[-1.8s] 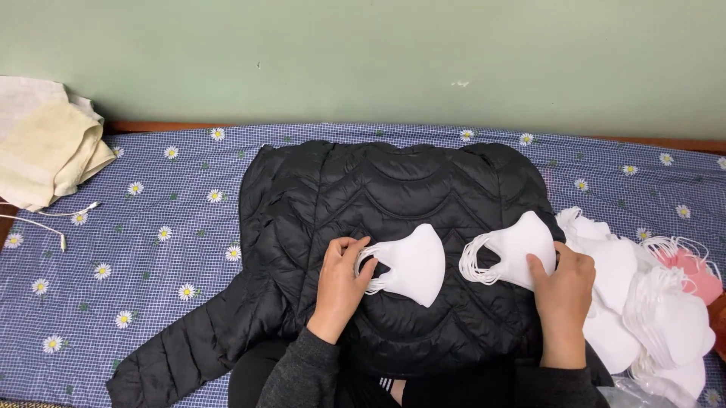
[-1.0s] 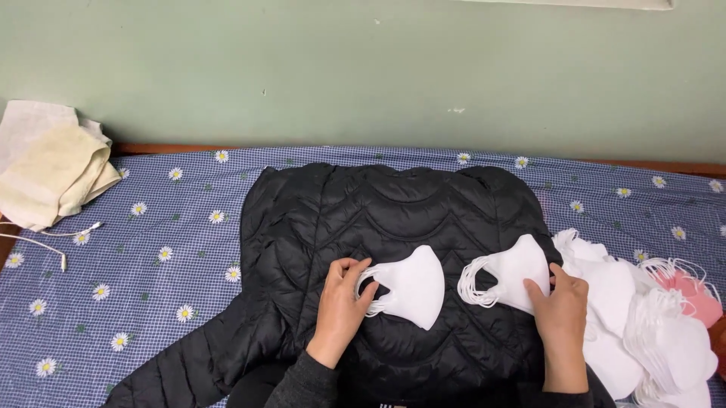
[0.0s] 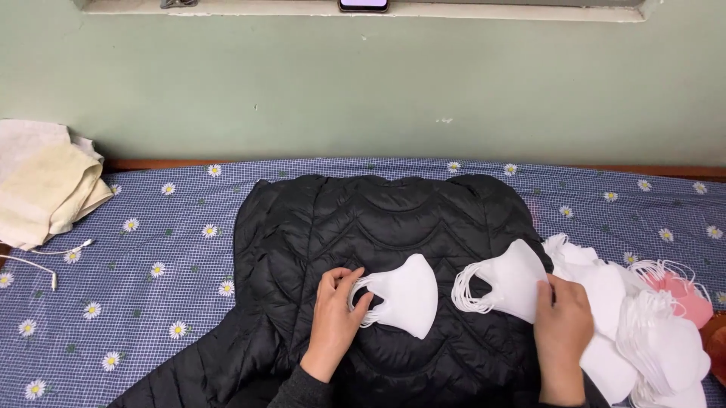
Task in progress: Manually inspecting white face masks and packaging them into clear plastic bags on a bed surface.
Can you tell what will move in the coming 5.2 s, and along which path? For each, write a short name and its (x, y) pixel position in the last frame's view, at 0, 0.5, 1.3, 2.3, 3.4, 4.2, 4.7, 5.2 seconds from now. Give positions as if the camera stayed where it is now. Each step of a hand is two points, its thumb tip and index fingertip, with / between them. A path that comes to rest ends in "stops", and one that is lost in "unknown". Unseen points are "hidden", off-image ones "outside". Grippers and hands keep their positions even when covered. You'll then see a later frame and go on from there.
white face mask: (514, 280) (444, 303) (416, 294) (428, 293) (428, 293) (428, 293) (428, 293) hidden
white face mask: hidden (518, 280) (518, 280) (518, 280) (514, 280) (519, 283) (443, 306) (410, 295)
left hand: (368, 297)/(361, 269) (395, 320)/(377, 262) (361, 292)/(365, 271) (368, 294)/(362, 267) (368, 295)/(362, 269) (371, 293)/(366, 266) (401, 325)/(377, 261) (362, 287)/(368, 274)
right hand: (545, 285)/(547, 278) (480, 313)/(476, 308) (432, 308)/(428, 283) (529, 290)/(556, 269) (527, 290)/(547, 267) (540, 289)/(544, 279) (467, 319)/(485, 285) (428, 308)/(429, 282)

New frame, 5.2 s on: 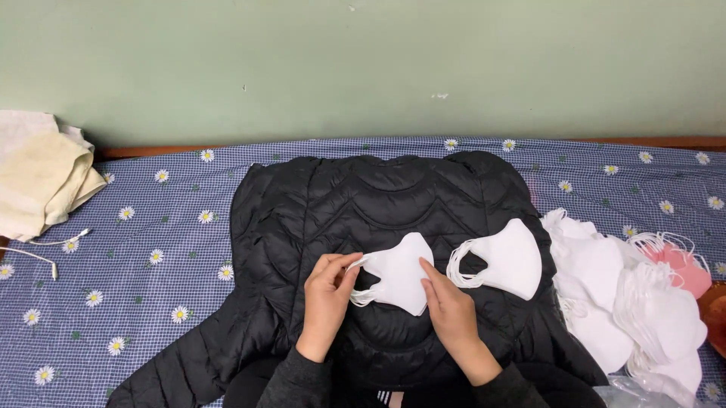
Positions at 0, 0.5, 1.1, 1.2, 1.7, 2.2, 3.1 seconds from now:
white face mask: (512, 260) (512, 260) (512, 260) (512, 260) (507, 259) (506, 258) (437, 298)
left hand: (356, 269)/(362, 255) (354, 276)/(361, 251) (365, 274)/(355, 246) (364, 272)/(354, 245) (364, 273)/(355, 246) (365, 275)/(358, 246) (403, 304)/(371, 241)
right hand: (424, 287)/(424, 262) (427, 284)/(421, 262) (493, 265)/(500, 270) (514, 264)/(536, 241) (510, 267)/(538, 248) (510, 269)/(537, 245) (482, 299)/(473, 291)

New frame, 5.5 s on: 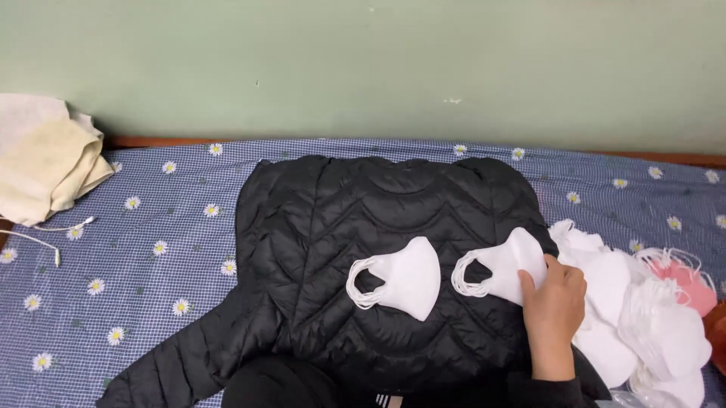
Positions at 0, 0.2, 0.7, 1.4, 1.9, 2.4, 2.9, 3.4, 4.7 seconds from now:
white face mask: (514, 264) (513, 266) (489, 295) (412, 279) (410, 280) (412, 281) (412, 281) (412, 281) hidden
white face mask: hidden hidden (521, 267) (521, 267) (521, 267) (521, 267) (518, 270) (515, 270) (422, 285)
right hand: (523, 276)/(551, 258) (527, 276)/(545, 261) (508, 304)/(534, 275) (430, 293)/(429, 271) (429, 291)/(425, 273) (483, 281)/(485, 260) (519, 279)/(548, 265) (526, 281)/(545, 261) (450, 293)/(457, 266)

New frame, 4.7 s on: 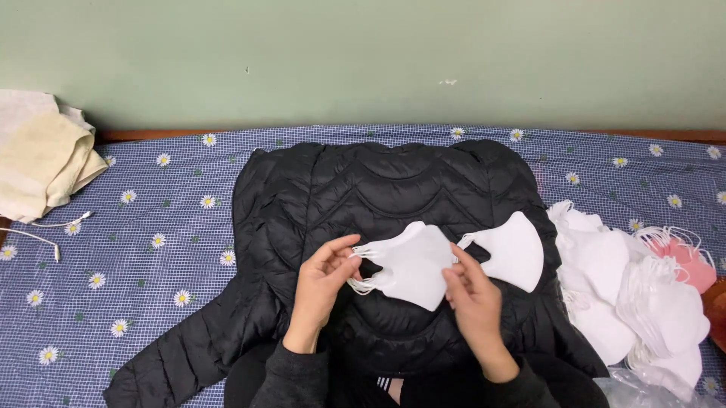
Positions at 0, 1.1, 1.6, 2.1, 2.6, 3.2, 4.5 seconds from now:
white face mask: (515, 252) (515, 252) (515, 252) (508, 251) (511, 249) (487, 263) (406, 263)
left hand: (360, 261)/(360, 239) (358, 262)/(358, 238) (369, 259)/(356, 229) (369, 259)/(358, 230) (371, 261)/(359, 231) (395, 276)/(385, 239) (356, 260)/(360, 242)
right hand: (447, 275)/(454, 248) (438, 273)/(428, 253) (518, 258)/(547, 244) (516, 259)/(543, 249) (524, 260)/(541, 248) (520, 275)/(522, 269) (439, 269)/(420, 254)

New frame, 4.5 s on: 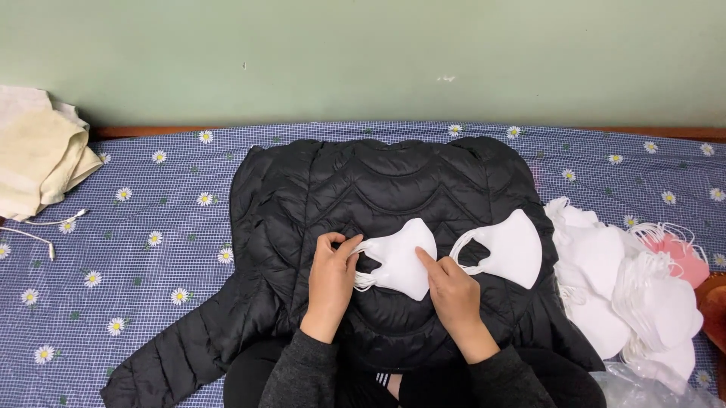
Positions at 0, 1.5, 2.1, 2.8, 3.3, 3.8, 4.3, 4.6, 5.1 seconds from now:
white face mask: (513, 248) (507, 248) (503, 252) (407, 262) stops
left hand: (354, 257)/(359, 240) (369, 257)/(353, 225) (386, 266)/(375, 231) (355, 255)/(357, 242) (355, 254)/(357, 240) (356, 263)/(358, 244) (367, 254)/(354, 231) stops
right hand: (438, 266)/(419, 251) (517, 257)/(538, 234) (539, 267)/(531, 259) (441, 261)/(439, 239) (438, 262)/(426, 246) (438, 261)/(421, 246) (521, 258)/(547, 237) (517, 259)/(546, 241) (527, 257)/(542, 238)

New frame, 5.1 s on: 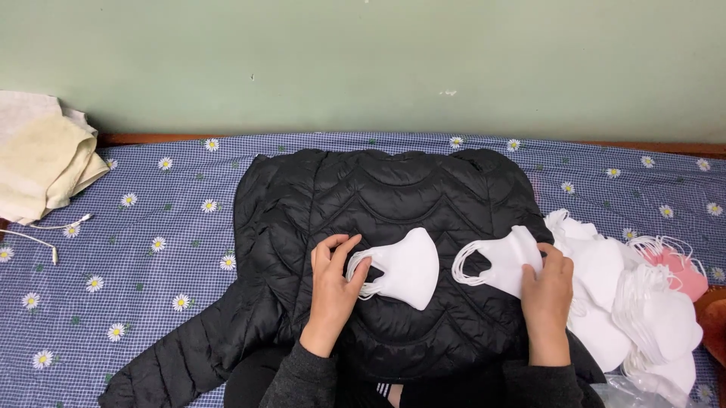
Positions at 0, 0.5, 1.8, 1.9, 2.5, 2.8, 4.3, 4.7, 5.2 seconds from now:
white face mask: (510, 261) (511, 257) (409, 269) stops
left hand: (368, 262)/(359, 239) (369, 263)/(360, 238) (362, 262)/(364, 250) (361, 261)/(365, 249) (359, 269)/(363, 246) (369, 267)/(360, 239) (372, 265)/(358, 235) (373, 265)/(359, 235) (383, 267)/(377, 241)
right hand: (528, 266)/(542, 248) (533, 266)/(539, 249) (442, 275)/(439, 253) (442, 275)/(434, 256) (439, 276)/(421, 258) (459, 269)/(451, 252) (523, 270)/(552, 242) (539, 267)/(553, 237) (553, 271)/(558, 265)

